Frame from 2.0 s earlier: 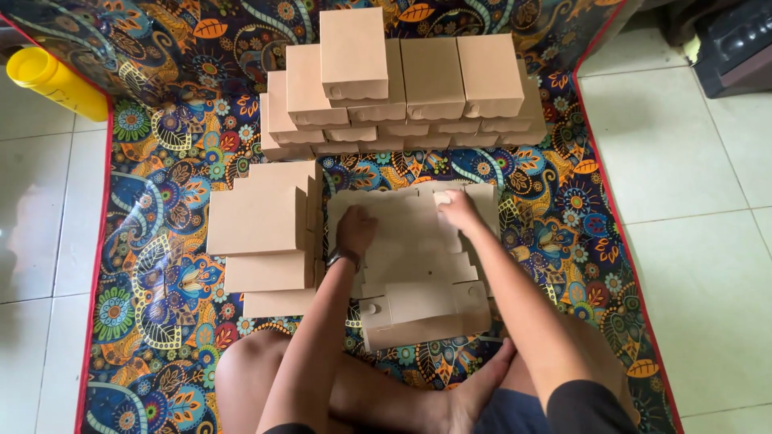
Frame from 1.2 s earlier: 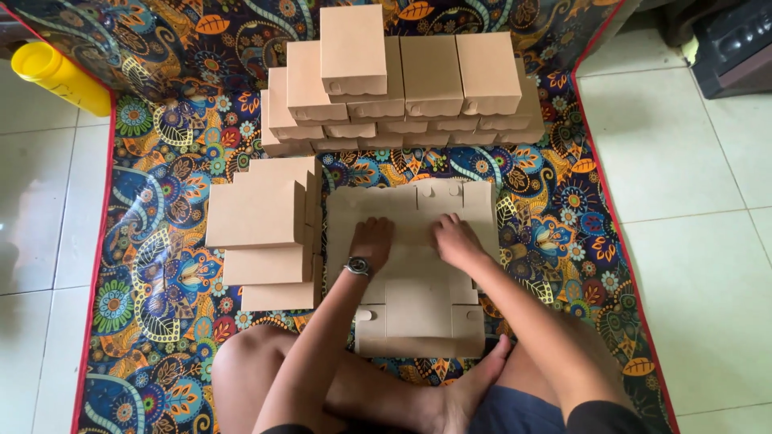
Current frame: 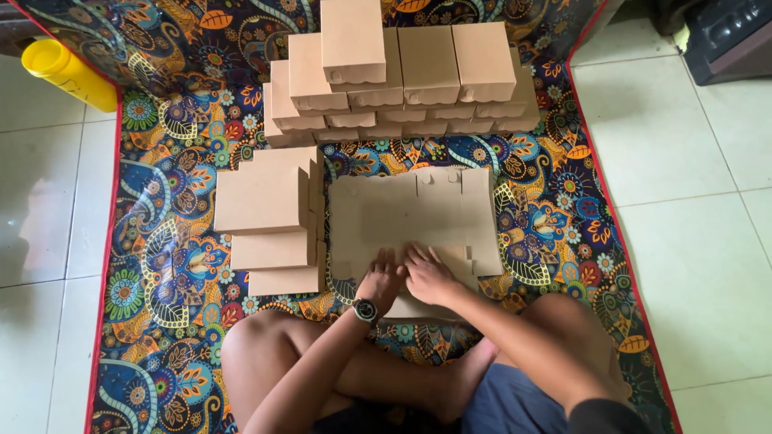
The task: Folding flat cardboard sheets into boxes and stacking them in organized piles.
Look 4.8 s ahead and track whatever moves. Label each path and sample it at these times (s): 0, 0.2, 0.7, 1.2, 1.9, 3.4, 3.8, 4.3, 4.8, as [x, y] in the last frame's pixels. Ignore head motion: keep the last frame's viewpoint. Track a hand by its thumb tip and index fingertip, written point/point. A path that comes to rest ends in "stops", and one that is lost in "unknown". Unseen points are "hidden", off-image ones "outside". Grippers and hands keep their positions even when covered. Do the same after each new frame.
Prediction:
brown foldable cardboard box: [416, 283] [416, 287] [430, 297] [431, 241] [428, 230] [422, 227] stops
left hand: [394, 277]/[399, 270] [395, 276]/[398, 272] [395, 273]/[402, 269] [383, 192]/[388, 161] [378, 282]/[372, 292] [395, 281]/[385, 267] [395, 280]/[385, 268] [396, 282]/[386, 267] [401, 282]/[397, 276]
right hand: [412, 284]/[407, 259] [433, 279]/[426, 255] [493, 250]/[484, 234] [496, 244]/[500, 236] [418, 333]/[409, 305] [411, 285]/[408, 285] [411, 282]/[408, 283] [410, 280]/[408, 282] [410, 283]/[403, 277]

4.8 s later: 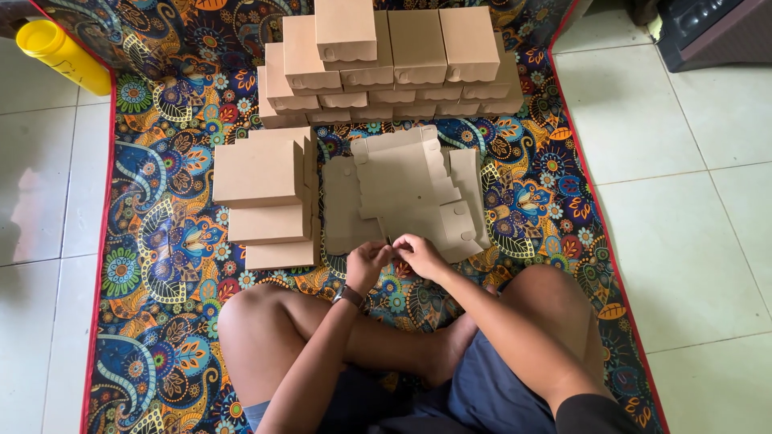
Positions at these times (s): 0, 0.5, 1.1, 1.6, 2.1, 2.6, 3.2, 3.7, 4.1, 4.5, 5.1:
brown foldable cardboard box: [410, 198] [411, 198] [419, 212] [415, 196] [407, 193] [409, 189] [400, 186] [398, 183] [401, 185] [408, 204] [401, 223]
left hand: [389, 251]/[386, 247] [396, 257]/[394, 246] [368, 249]/[366, 235] [390, 246]/[379, 239] [420, 243]/[415, 239] [426, 248]/[430, 230] [410, 260]/[419, 234] [415, 235]/[425, 218] [419, 245]/[423, 230] [430, 262]/[431, 259] [395, 245]/[371, 232]
right hand: [399, 252]/[392, 247] [409, 257]/[401, 255] [448, 237]/[472, 211] [447, 239]/[456, 224] [433, 240]/[444, 220] [433, 237]/[440, 220] [449, 256]/[443, 245] [448, 228]/[450, 232] [456, 267]/[460, 246] [443, 234]/[448, 223] [439, 236]/[442, 222]

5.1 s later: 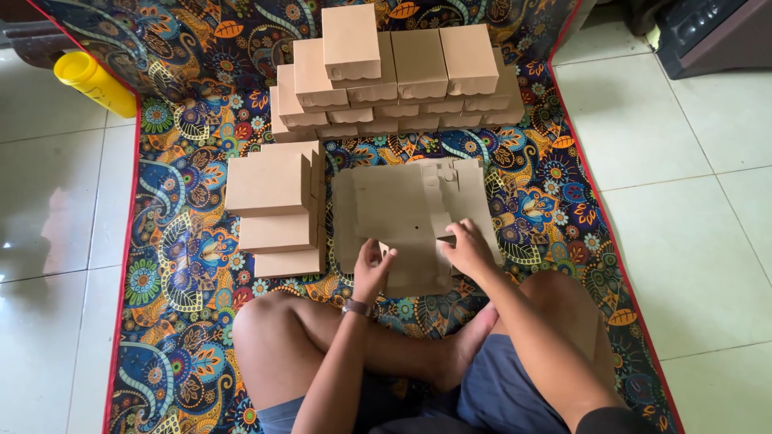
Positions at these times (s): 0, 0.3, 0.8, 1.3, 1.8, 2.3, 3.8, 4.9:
brown foldable cardboard box: [404, 231] [420, 247] [420, 246] [421, 246] [422, 245] [424, 247] [391, 230] [401, 237]
left hand: [398, 253]/[376, 240] [434, 281]/[410, 240] [391, 253]/[394, 260] [389, 253]/[393, 262] [396, 257]/[393, 264] [409, 262]/[398, 251] [412, 242]/[412, 225] [414, 257]/[419, 242]
right hand: [441, 243]/[444, 230] [411, 228]/[425, 212] [405, 255]/[405, 251] [401, 265]/[400, 261] [403, 260]/[400, 256] [411, 265]/[405, 259] [424, 237]/[426, 240] [413, 246]/[424, 239]

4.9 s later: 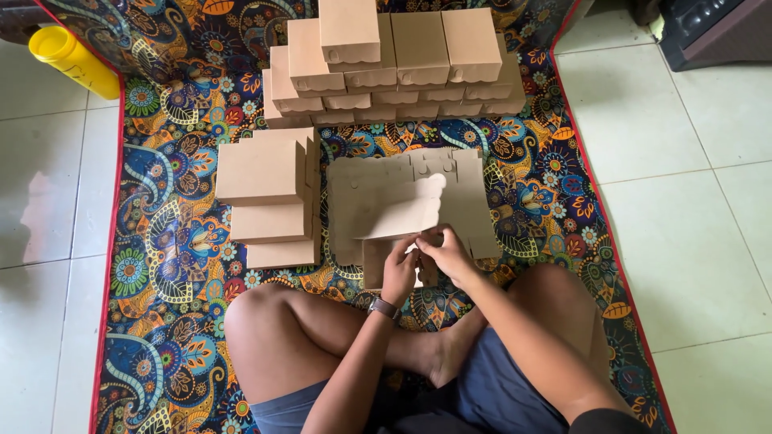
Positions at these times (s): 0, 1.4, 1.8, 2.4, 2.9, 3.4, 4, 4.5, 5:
brown foldable cardboard box: [401, 231] [437, 237] [437, 234] [436, 236] [435, 231] [447, 236] [426, 241] [419, 238] [417, 238]
left hand: [414, 252]/[419, 236] [426, 231]/[428, 227] [426, 224]/[423, 225] [425, 223]/[423, 224] [431, 226]/[426, 222] [432, 230]/[425, 213] [387, 212]/[384, 206] [383, 212]/[379, 209] [379, 216]/[374, 212]
right hand: [413, 241]/[424, 233] [446, 221]/[447, 229] [440, 223]/[440, 223] [436, 226]/[437, 226] [436, 226]/[434, 222] [430, 224]/[429, 234] [637, 393]/[590, 341] [563, 305]/[550, 286] [516, 239]/[514, 230]

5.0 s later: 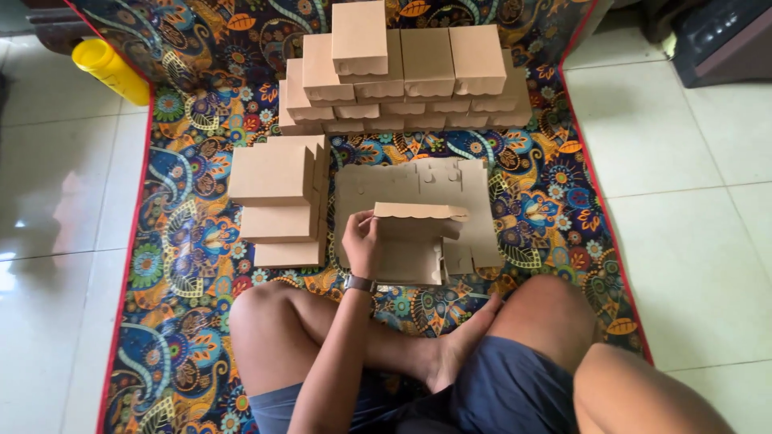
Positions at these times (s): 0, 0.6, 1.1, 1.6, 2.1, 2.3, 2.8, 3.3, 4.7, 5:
brown foldable cardboard box: [413, 241] [416, 246] [402, 245] [398, 244] [398, 238] [396, 239] [403, 240] [405, 238] [413, 236] [410, 246]
left hand: [376, 219]/[372, 215] [380, 218]/[375, 214] [431, 238]/[427, 239] [424, 245]/[427, 240] [425, 245]/[424, 233] [427, 243]/[423, 229] [425, 261]/[420, 239] [429, 287]/[423, 287] [374, 232]/[377, 210] [372, 248]/[380, 234]
right hand: [494, 240]/[493, 231] [457, 231]/[461, 229] [447, 232]/[446, 237] [434, 238]/[437, 241] [430, 237]/[432, 240] [432, 237]/[430, 237] [426, 241]/[437, 217] [425, 240]/[437, 218] [454, 230]/[452, 210] [458, 250]/[437, 227]

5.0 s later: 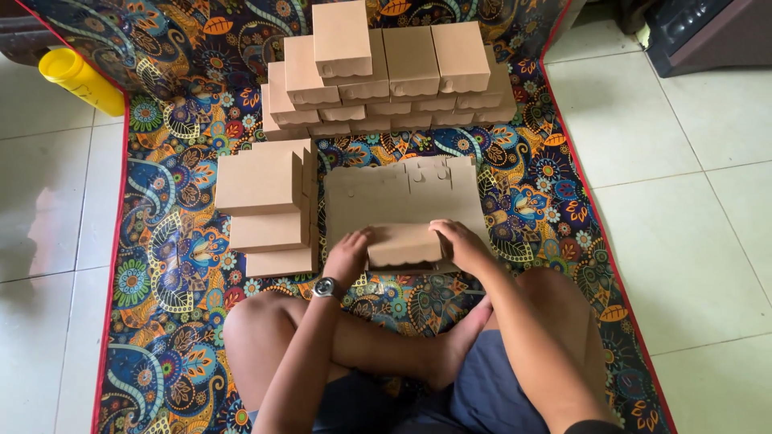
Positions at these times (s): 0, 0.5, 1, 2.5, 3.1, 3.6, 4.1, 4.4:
left hand: [366, 249]/[373, 235] [365, 264]/[362, 229] [376, 251]/[370, 234] [365, 253]/[364, 228] [366, 243]/[362, 233] [364, 241]/[360, 231] [390, 273]/[369, 222] [381, 238]/[374, 216]
right hand: [452, 247]/[430, 225] [440, 243]/[433, 224] [421, 255]/[428, 224] [414, 256]/[415, 230] [424, 255]/[422, 229] [422, 261]/[415, 237] [432, 275]/[428, 231] [430, 260]/[435, 214]

